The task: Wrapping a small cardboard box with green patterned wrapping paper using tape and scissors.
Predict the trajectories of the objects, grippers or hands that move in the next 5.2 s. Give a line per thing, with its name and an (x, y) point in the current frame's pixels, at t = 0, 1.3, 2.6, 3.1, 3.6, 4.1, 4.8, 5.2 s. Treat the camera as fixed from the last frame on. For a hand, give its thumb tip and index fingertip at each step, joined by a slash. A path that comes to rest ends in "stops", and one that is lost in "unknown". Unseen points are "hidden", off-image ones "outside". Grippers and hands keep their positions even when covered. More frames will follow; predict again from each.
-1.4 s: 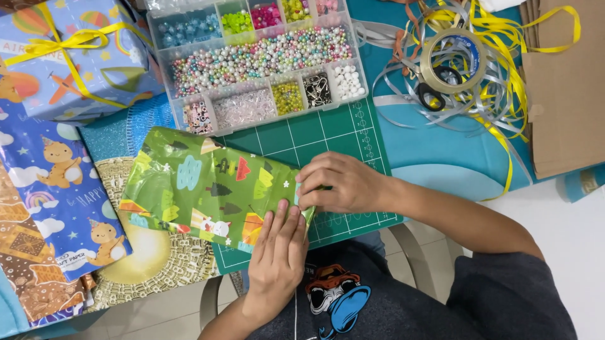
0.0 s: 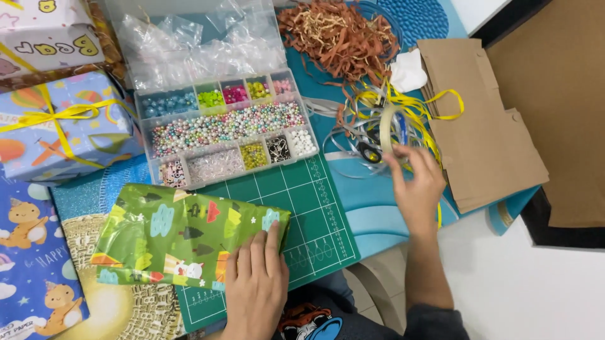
roll of clear tape: (393, 135) (295, 289) (283, 330) (288, 327) (254, 316) (249, 302) (257, 306) (262, 307)
black-handled scissors: (367, 144) (367, 144) (367, 144) (367, 144) (367, 144) (370, 141) (364, 216) (332, 241)
left hand: (279, 252)/(274, 223) (321, 311)/(272, 240) (305, 339)/(309, 236) (313, 338)/(312, 247) outside/(263, 241) (261, 317)/(250, 219) (277, 316)/(268, 218) (291, 321)/(278, 221)
right hand: (387, 155)/(393, 152) (301, 268)/(290, 249) (309, 261)/(312, 248) (303, 244)/(309, 237) (376, 151)/(372, 146) (374, 155)/(372, 132) (371, 253)/(346, 217) (346, 277)/(316, 243)

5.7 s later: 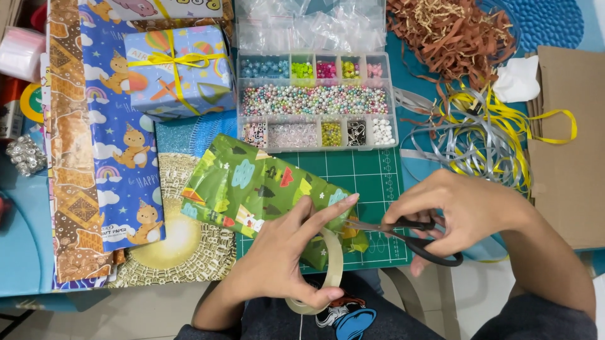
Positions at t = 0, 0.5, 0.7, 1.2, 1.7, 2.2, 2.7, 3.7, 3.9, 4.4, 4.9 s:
box wrapped in green patterned paper: (268, 196) (268, 196) (269, 196) (269, 195) (272, 195) (284, 201) (276, 198) (279, 198) (275, 197) (271, 196) (268, 199)
roll of clear tape: (317, 271) (317, 271) (317, 271) (317, 272) (320, 274) (358, 266) (453, 156) stops
black-handled scissors: (402, 233) (395, 231) (396, 231) (396, 229) (399, 212) (377, 219) (478, 130) (471, 144) stops
left hand: (345, 292)/(350, 197) (344, 294)/(353, 199) (343, 293)/(353, 199) (345, 296)/(350, 197) (341, 305)/(332, 189) (376, 338)/(326, 225) (344, 224)/(351, 190) (332, 229)/(326, 194) (347, 263)/(339, 227) (330, 246)/(337, 223) (343, 238)/(338, 218)
right hand: (405, 262)/(389, 238) (411, 234)/(382, 232) (407, 234)/(380, 232) (406, 233)/(378, 230) (398, 248)/(384, 219) (357, 235)/(364, 203) (478, 145)/(496, 127) (403, 280)/(405, 280) (369, 275)/(394, 243) (360, 251)/(365, 249) (356, 270)/(360, 278)

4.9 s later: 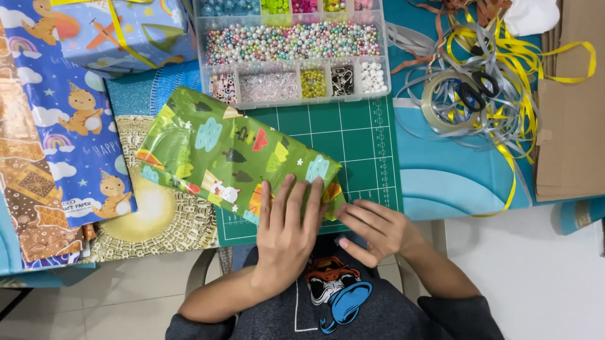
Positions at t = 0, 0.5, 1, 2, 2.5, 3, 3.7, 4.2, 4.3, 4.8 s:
left hand: (325, 200)/(319, 178) (318, 201)/(319, 177) (307, 200)/(313, 175) (310, 206)/(312, 188) (317, 203)/(319, 202) stops
right hand: (341, 232)/(344, 241) (340, 226)/(340, 225) (336, 221)/(338, 221) (318, 191)/(344, 206) (320, 196)/(375, 181) (333, 202)/(346, 199) (319, 203)/(334, 196) (321, 198)/(325, 194) (319, 196)/(326, 192) (334, 190)/(319, 186)

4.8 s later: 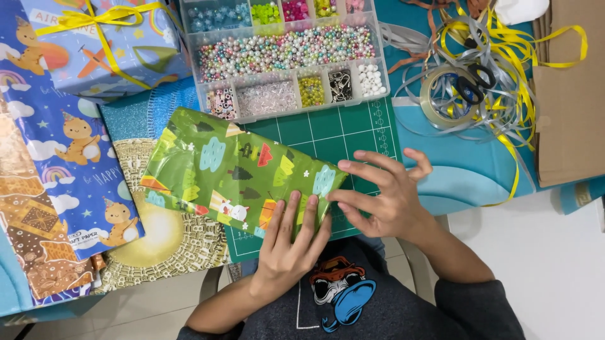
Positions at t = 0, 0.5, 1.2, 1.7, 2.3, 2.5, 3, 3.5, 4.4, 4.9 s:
box wrapped in green patterned paper: (243, 175) (245, 176) (244, 177) (238, 179) (271, 189) (277, 201) (273, 223) (223, 249) (300, 174) (297, 175)
left hand: (324, 215)/(328, 213) (327, 216)/(328, 214) (325, 217)/(327, 216) (316, 229)/(319, 212) (318, 286)/(329, 271) (296, 301)/(316, 283) (220, 306)/(236, 285) outside/(134, 277) (265, 271)/(225, 171) (354, 235)/(322, 146)
right hand: (343, 201)/(328, 197) (339, 198)/(322, 182) (330, 211)/(322, 180) (328, 198)/(314, 164) (311, 188)/(309, 156) (300, 158)/(309, 102) (333, 175)/(330, 129) (300, 221)/(296, 177) (381, 159)/(393, 135) (362, 142)/(382, 112)

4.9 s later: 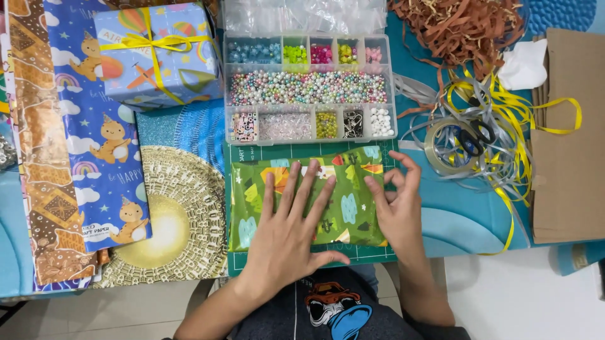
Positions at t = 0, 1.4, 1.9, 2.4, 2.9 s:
left hand: (355, 264)/(335, 178) (338, 233)/(345, 205) (336, 241)/(341, 217) (335, 233)/(342, 216) (340, 221)/(341, 215)
right hand: (371, 178)/(392, 154) (360, 205)/(354, 173) (355, 174)/(359, 151) (362, 154)/(376, 161) (344, 238)/(348, 231)

